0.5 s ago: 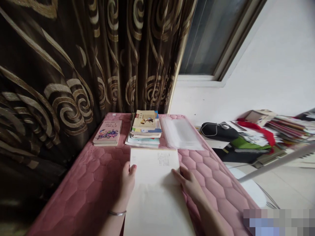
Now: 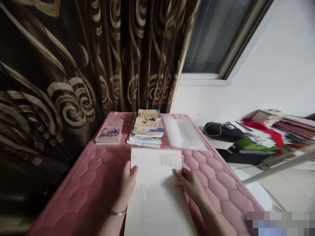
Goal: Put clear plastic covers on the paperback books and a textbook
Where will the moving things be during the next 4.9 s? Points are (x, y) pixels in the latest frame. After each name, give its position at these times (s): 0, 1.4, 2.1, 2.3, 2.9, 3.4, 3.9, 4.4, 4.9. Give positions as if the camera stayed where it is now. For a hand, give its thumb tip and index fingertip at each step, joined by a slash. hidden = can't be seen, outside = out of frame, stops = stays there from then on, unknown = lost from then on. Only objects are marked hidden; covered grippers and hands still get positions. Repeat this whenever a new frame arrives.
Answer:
left hand: (138, 166)/(137, 163) (136, 165)/(136, 165) (135, 166)/(132, 163) (135, 167)/(133, 164) (153, 179)/(158, 170) (153, 179)/(156, 169) (154, 174)/(157, 163) (155, 170)/(155, 158) (157, 171)/(158, 157)
right hand: (174, 169)/(180, 179) (175, 168)/(180, 177) (173, 168)/(174, 174) (173, 169)/(175, 165) (171, 169)/(168, 168) (156, 180)/(154, 168) (157, 178)/(155, 168) (158, 174)/(155, 167) (145, 160)/(149, 153)

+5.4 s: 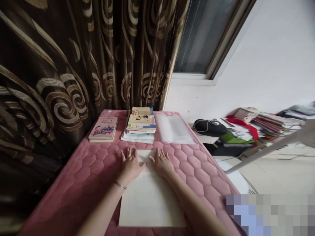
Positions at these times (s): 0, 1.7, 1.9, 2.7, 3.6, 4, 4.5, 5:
left hand: (144, 162)/(137, 149) (135, 168)/(129, 160) (135, 168)/(129, 161) (134, 168)/(129, 161) (171, 172)/(162, 160) (172, 173)/(165, 161) (172, 173)/(164, 160) (168, 171)/(163, 160)

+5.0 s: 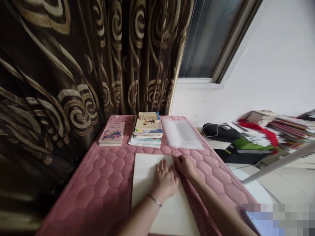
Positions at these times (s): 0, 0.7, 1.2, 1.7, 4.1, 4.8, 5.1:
tan illustrated paperback book: (159, 188) (158, 187) (158, 186) (153, 183) (162, 179) stops
left hand: (177, 176)/(171, 165) (150, 159)/(151, 152) (150, 159)/(148, 154) (134, 169)/(136, 169) (174, 177)/(168, 160) (154, 173)/(153, 163) (145, 169)/(143, 161)
right hand: (175, 157)/(175, 162) (182, 207)/(187, 218) (185, 209)/(189, 218) (172, 157)/(174, 159) (172, 166)/(168, 163) (174, 169)/(170, 165) (174, 169)/(170, 164)

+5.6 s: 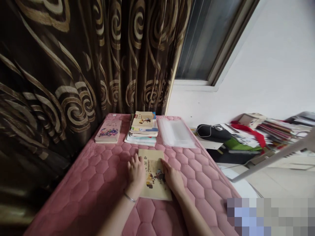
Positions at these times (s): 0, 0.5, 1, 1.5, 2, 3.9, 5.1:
tan illustrated paperback book: (154, 173) (152, 173) (152, 173) (152, 173) (152, 173) (151, 164) (149, 164)
left hand: (139, 161)/(141, 158) (173, 214)/(174, 188) (172, 214)/(174, 188) (148, 167)/(152, 160) (147, 159)/(148, 150) (137, 157)/(138, 155) (137, 178)/(144, 167)
right hand: (166, 166)/(162, 160) (166, 175)/(167, 162) (161, 152)/(165, 152) (155, 165)/(151, 157) (151, 164)/(151, 156) (163, 163)/(163, 162) (167, 182)/(160, 172)

